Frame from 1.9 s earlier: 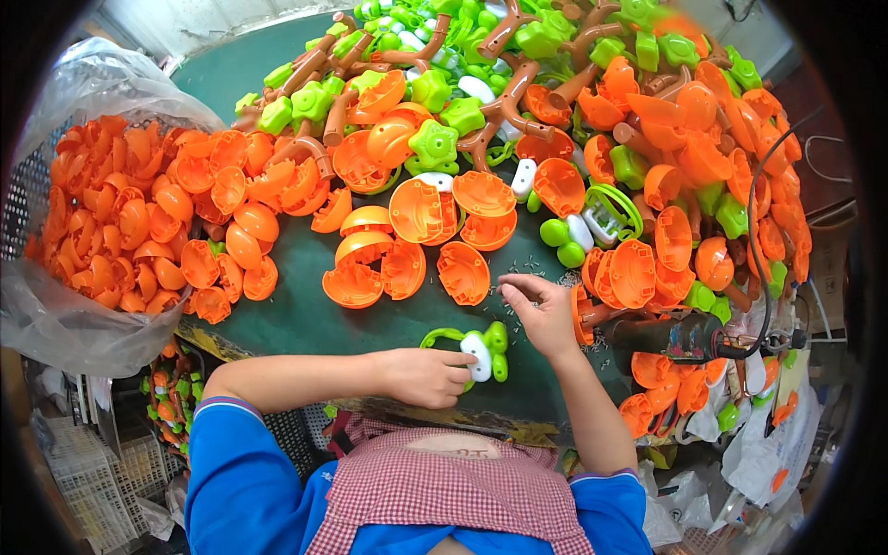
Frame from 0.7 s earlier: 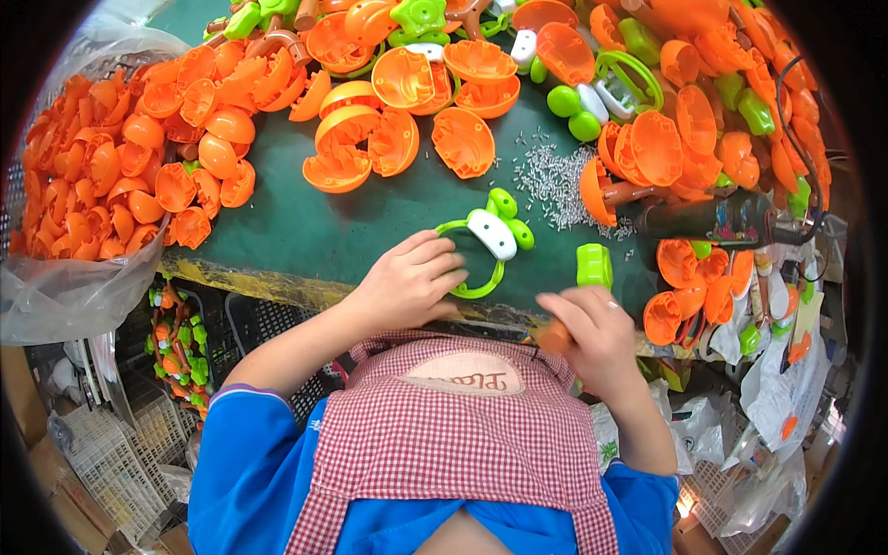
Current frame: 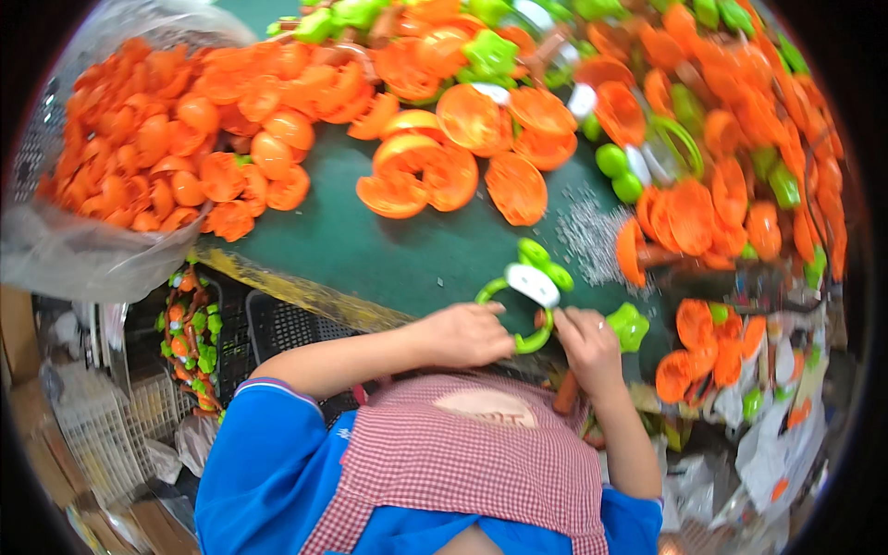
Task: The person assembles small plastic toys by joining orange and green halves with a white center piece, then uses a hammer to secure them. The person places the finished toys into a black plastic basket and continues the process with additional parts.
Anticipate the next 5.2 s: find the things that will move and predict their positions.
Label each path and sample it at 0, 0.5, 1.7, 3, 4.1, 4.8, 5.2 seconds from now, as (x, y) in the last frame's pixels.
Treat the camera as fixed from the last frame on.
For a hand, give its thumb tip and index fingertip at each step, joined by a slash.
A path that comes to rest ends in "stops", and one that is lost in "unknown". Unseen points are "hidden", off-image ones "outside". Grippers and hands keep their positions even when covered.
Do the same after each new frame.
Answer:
green ring with white eye piece: (524, 296) (531, 286) (524, 306) (503, 315) stops
brown branch with green star: hidden hidden (422, 296) (437, 316) stops
orange half shell: (412, 122) (412, 122) (412, 122) (412, 122) (412, 122) (498, 231) (548, 305)
orange half shell with screw holes: (407, 151) (407, 151) (407, 151) (519, 248) (578, 197) (576, 189) (576, 189)
left hand: (500, 354)/(495, 346) (439, 151)/(442, 134) (433, 312)/(418, 293) (498, 269)/(523, 261) (364, 152)/(367, 143) (482, 224)/(493, 226) (565, 283)/(588, 300)
right hand: (566, 332)/(560, 311) (534, 344)/(531, 332) (528, 365)/(523, 358) (581, 251)/(535, 241) (573, 226)/(579, 194) (469, 324)/(501, 255) (621, 253)/(589, 253)

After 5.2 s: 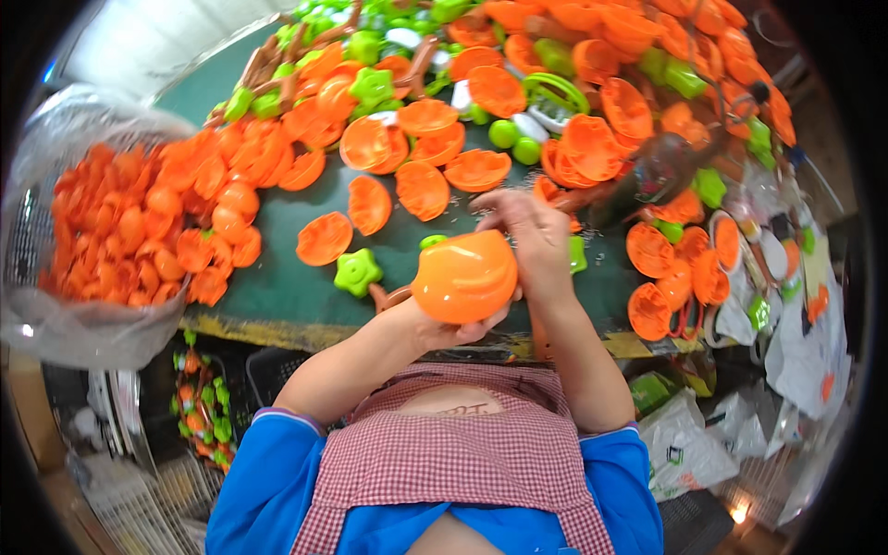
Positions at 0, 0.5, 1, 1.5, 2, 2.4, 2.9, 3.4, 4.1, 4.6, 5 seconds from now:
green ring with white eye piece: (433, 244) (433, 244) (466, 277) (461, 286) (465, 294) (468, 287) (469, 279) (473, 274) (475, 281) stops
brown branch with green star: (544, 308) (544, 308) (544, 308) (544, 308) (518, 310) (506, 291) stops
orange half shell: (465, 276) (565, 278) (543, 329) (459, 310) (461, 316) (466, 310) (458, 320) hidden hidden hidden hidden
orange half shell with screw holes: (477, 171) (477, 171) (477, 171) (477, 171) (477, 171) (471, 174) (487, 286) (467, 308) (473, 317) stops
left hand: (478, 253)/(508, 262) (442, 285)/(429, 259) (471, 266)/(465, 274) (461, 267)/(460, 276) (464, 283)/(464, 274) (471, 280)/(465, 272) (464, 277)/(465, 274) (470, 271)/(465, 278) (466, 329)/(462, 273) (475, 335)/(456, 281) (478, 329)/(452, 282)
right hand: (505, 202)/(479, 215) (578, 272)/(575, 256) (553, 321)/(542, 305) (483, 325)/(469, 304) (520, 307)/(521, 283) (490, 197)/(481, 179) (500, 310)/(518, 256) (489, 337)/(473, 285) (483, 346)/(464, 301) (499, 331)/(502, 292) (523, 234)/(514, 220)

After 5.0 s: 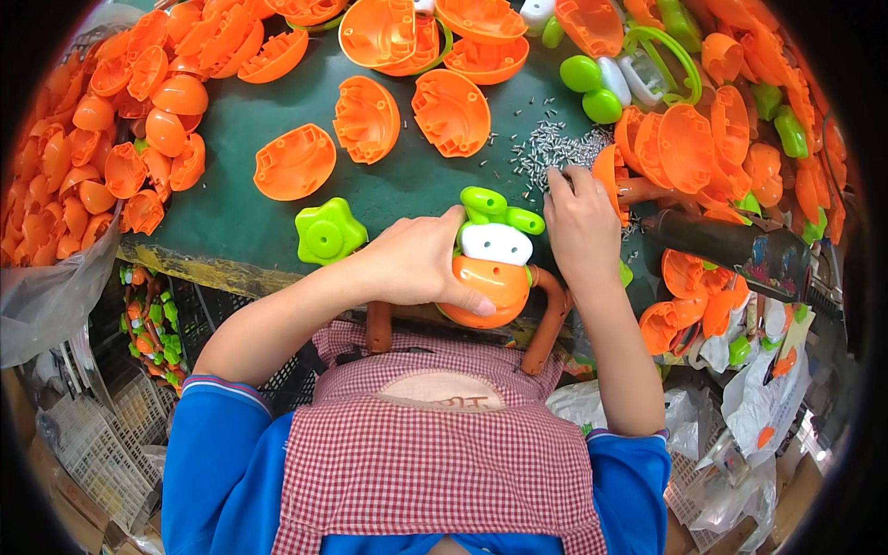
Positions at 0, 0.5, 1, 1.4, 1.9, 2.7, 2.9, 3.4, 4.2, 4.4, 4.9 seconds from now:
black electric screwdriver: (735, 251) (735, 251) (735, 251) (735, 251) (735, 251) (735, 251) (735, 251) (735, 251) (735, 251) (737, 279) (733, 251)
right hand: (563, 196)/(557, 175) (549, 240)/(549, 229) (508, 303)/(499, 282) (514, 284)/(507, 270) (538, 292)/(524, 265) (521, 281)/(524, 268) (510, 278)/(512, 266) (512, 289)/(508, 272) (738, 268)/(737, 220) (750, 305)/(732, 238) (758, 277)/(709, 206)

